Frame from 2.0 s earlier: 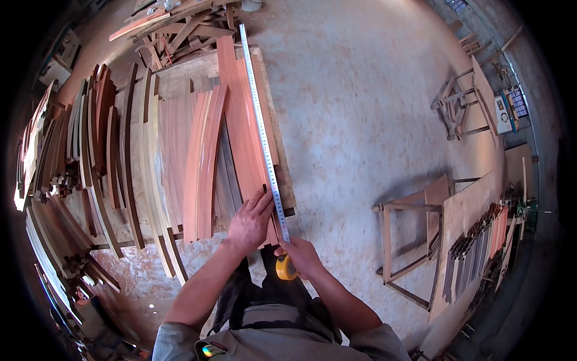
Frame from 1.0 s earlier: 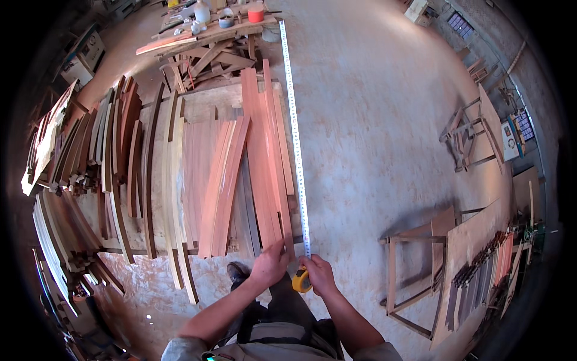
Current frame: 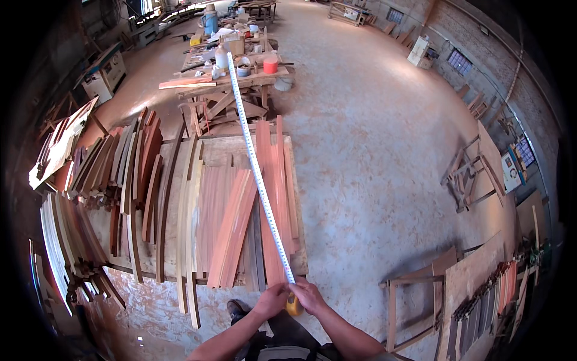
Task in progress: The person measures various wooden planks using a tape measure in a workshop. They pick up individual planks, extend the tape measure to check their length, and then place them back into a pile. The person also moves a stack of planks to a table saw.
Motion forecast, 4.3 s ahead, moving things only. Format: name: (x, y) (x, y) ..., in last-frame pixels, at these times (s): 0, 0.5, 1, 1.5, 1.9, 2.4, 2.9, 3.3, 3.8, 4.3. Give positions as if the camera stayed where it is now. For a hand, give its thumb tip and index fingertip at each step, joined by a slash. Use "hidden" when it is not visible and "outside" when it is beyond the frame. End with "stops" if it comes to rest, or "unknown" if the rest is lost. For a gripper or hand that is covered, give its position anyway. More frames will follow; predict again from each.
yellow tape measure: (294, 305) (293, 313) (291, 314) (303, 315) (319, 316) hidden hidden hidden hidden (290, 310)
bundle of salmon-pink planks: (232, 227) (232, 227) (232, 227) (237, 221) (241, 218) (220, 232) (53, 232) (43, 247) stops
left hand: (288, 293)/(287, 288) (287, 299)/(283, 297) (286, 300)/(279, 293) (250, 270)/(233, 255) (246, 251)/(224, 233) (221, 275)/(205, 255) (68, 260)/(56, 249) (52, 258)/(44, 256) (55, 255)/(49, 257) (56, 255)/(52, 257)
right hand: (291, 284)/(288, 287) (288, 295)/(285, 294) (289, 295)/(286, 296) (304, 296)/(299, 296) (320, 299)/(315, 302) (324, 284)/(317, 287) (312, 277)/(306, 282) (306, 282)/(299, 288) (304, 286)/(299, 291) (295, 290)/(290, 292)

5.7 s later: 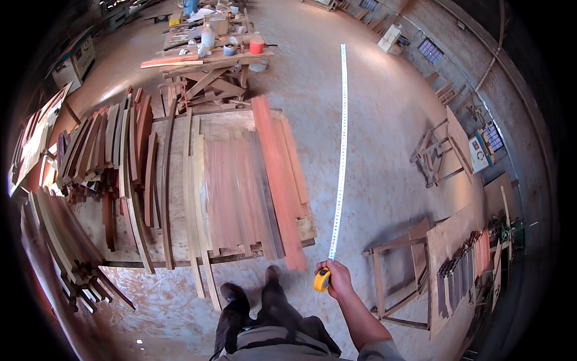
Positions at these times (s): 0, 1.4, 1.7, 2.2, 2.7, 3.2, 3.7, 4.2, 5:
yellow tape measure: (322, 280) (337, 268) (339, 263) (331, 265) (326, 277) (319, 290) (311, 302) (306, 317) (298, 324)
long pale plank: (190, 203) (190, 203) (190, 203) (186, 206) (181, 201) (173, 196) stops
short pale plank: hidden hidden hidden hidden hidden (193, 202) (189, 196) (199, 188) (211, 181)
left hand: (48, 222)/(34, 210) (280, 245)/(264, 232) (210, 292)/(187, 288) (202, 298)/(201, 293) (193, 289)/(184, 283) (199, 250)/(197, 252) (196, 248)/(191, 250) (217, 239)/(217, 237) (227, 227)/(230, 224)
right hand: (328, 261)/(322, 265) (337, 250)/(334, 255) (339, 245)/(337, 250) (331, 245)/(329, 251) (327, 257)/(324, 263) (318, 270)/(315, 277) (308, 285)/(305, 290) (302, 299)/(299, 304) (293, 307)/(290, 314)

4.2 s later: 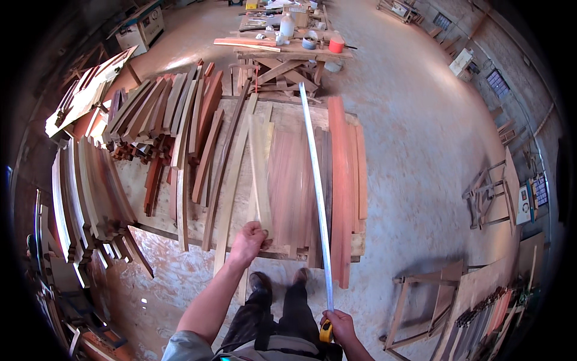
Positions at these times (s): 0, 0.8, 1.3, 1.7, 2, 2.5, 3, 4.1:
yellow tape measure: (325, 332) (316, 337) (315, 334) (323, 325) (318, 327) (300, 308) (271, 289) (237, 322)
long pale plank: (232, 180) (232, 180) (232, 180) (232, 180) (232, 180) (236, 193) (244, 197) (241, 204)
short pale plank: (260, 176) (274, 172) (263, 168) (217, 157) (216, 163) stops
left hand: (265, 233)/(266, 230) (280, 224)/(283, 221) (262, 218)/(262, 213) (208, 198)/(204, 195) (224, 237)/(218, 228) (233, 285)/(227, 277) (243, 291)/(238, 276) (240, 278)/(242, 269)
right hand: (328, 313)/(323, 318) (317, 319)/(312, 325) (315, 315)/(311, 321) (326, 306)/(320, 312) (321, 307)/(315, 313) (301, 288)/(297, 291) (274, 267)/(269, 272) (240, 303)/(234, 308)

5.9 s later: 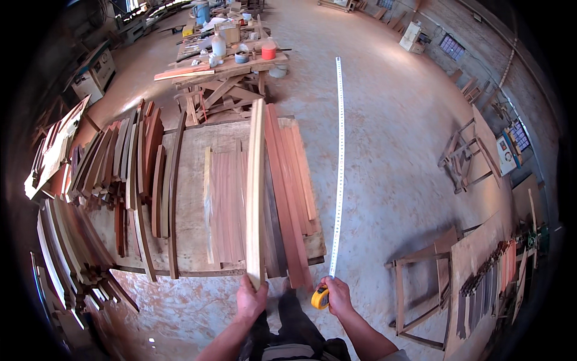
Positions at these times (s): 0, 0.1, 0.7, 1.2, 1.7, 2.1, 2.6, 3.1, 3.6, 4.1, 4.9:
yellow tape measure: (320, 297) (320, 298) (314, 295) (328, 284) (328, 246) (328, 233) (345, 302) (352, 313) (346, 318) (339, 317) (349, 298)
long pale plank: (252, 191) (265, 191) (276, 195) stops
long pale plank: (260, 191) (271, 190) (282, 195) stops
short orange-brown plank: (305, 171) (305, 171) (305, 171) (305, 171) (304, 167) (300, 170) (293, 167) (276, 154) (256, 154) (234, 160) (178, 188)
left hand: (264, 283)/(253, 280) (279, 282)/(262, 274) (304, 284)/(278, 274) (291, 277)/(270, 264) (317, 221)/(304, 216) (313, 213)/(309, 217) (307, 211)/(305, 216) (294, 198)/(297, 200) (278, 196)/(281, 197) (246, 207)/(247, 207) (178, 234)/(175, 233)
right hand: (327, 279)/(322, 282) (326, 279)/(320, 283) (318, 276)/(311, 280) (334, 265)/(324, 268) (335, 226)/(325, 228) (333, 213)/(325, 218) (343, 284)/(337, 292) (348, 296)/(344, 305) (341, 299)/(337, 307) (336, 298)/(331, 303) (351, 277)/(346, 282)

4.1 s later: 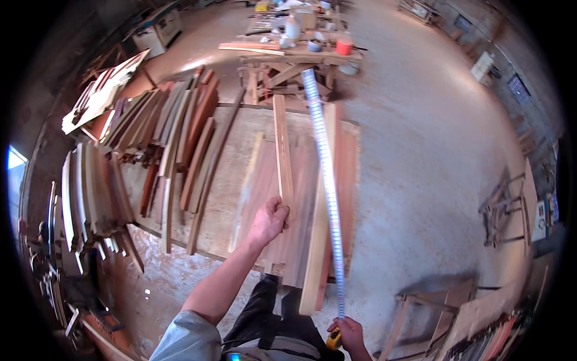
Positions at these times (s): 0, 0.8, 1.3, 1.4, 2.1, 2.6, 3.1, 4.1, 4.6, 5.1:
yellow tape measure: (334, 339) (351, 326) (351, 331) (350, 331) (348, 327) (345, 328) (342, 329) stops
short orange-brown plank: (283, 155) (217, 167) stops
left hand: (282, 208)/(283, 207) (205, 212)/(203, 210) (234, 249)/(226, 238) (238, 261)/(229, 248) (241, 259)/(229, 248) (233, 251)/(228, 237) (220, 250)/(222, 244) (249, 261)/(249, 243) (246, 259)/(250, 248) (249, 261)/(251, 247)
right hand: (338, 320)/(332, 323) (361, 306)/(354, 309) (361, 309)/(355, 312) (360, 309)/(354, 312) (356, 305)/(350, 308) (352, 307)/(346, 310) stops

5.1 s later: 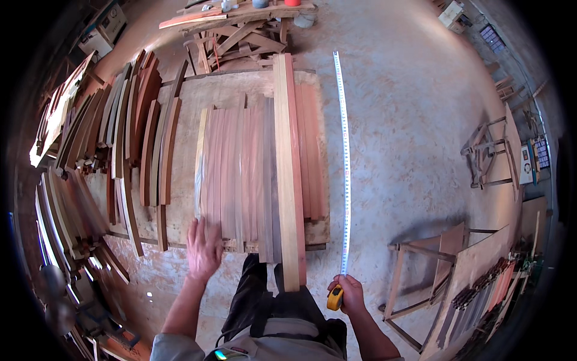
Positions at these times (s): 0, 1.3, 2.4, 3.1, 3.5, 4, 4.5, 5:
yellow tape measure: (334, 298) (301, 292) (294, 285) (264, 195) (241, 203) hidden hidden hidden
long pale plank: (283, 171) (283, 166) (233, 138) (233, 138) (233, 138) (233, 138) hidden hidden
long pale plank: (289, 171) (292, 167) (237, 136) (237, 136) (237, 136) (237, 136) hidden hidden
left hand: (221, 244)/(219, 228) (287, 279)/(279, 264) (199, 301)/(197, 293) (156, 321)/(157, 318) (116, 305)/(118, 301) (94, 287)/(96, 282) (68, 263)/(71, 259) (57, 273)/(60, 272)
right hand: (340, 277)/(334, 281) (306, 273)/(303, 268) (284, 266)/(283, 269) (248, 175)/(256, 169) (236, 187)/(258, 175) (101, 249)/(119, 234) (35, 259)/(37, 247) (55, 250)/(56, 249)

